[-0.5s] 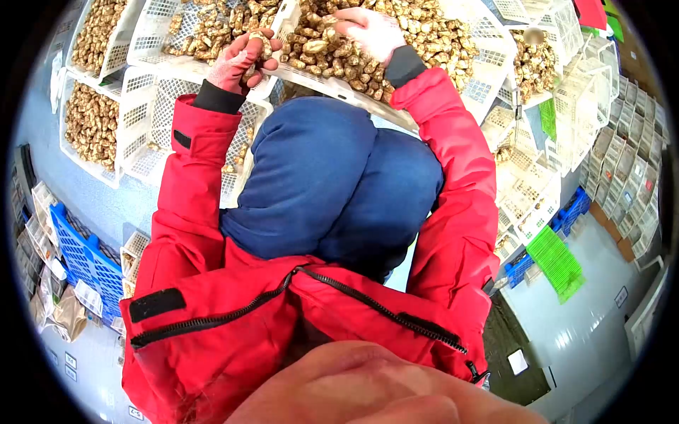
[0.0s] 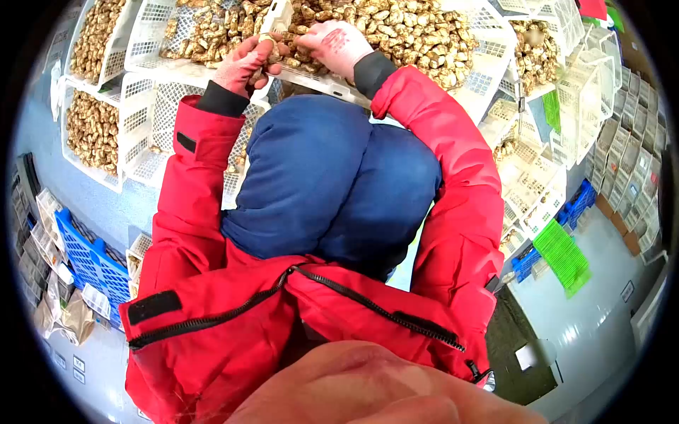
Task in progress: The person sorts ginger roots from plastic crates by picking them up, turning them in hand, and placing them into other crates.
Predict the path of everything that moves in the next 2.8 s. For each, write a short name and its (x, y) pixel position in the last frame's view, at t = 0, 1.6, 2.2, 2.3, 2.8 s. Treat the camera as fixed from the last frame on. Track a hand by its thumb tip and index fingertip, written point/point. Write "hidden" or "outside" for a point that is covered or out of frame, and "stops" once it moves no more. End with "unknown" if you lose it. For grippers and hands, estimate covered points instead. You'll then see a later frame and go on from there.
left hand: (264, 40)/(277, 35) (407, 72)/(412, 62) (468, 116)/(468, 105) (469, 109)/(470, 106) (504, 272)/(521, 248)
right hand: (314, 51)/(301, 34) (415, 345)/(419, 342) (419, 306)/(419, 304) (408, 308)/(407, 307) (420, 299)/(422, 291)

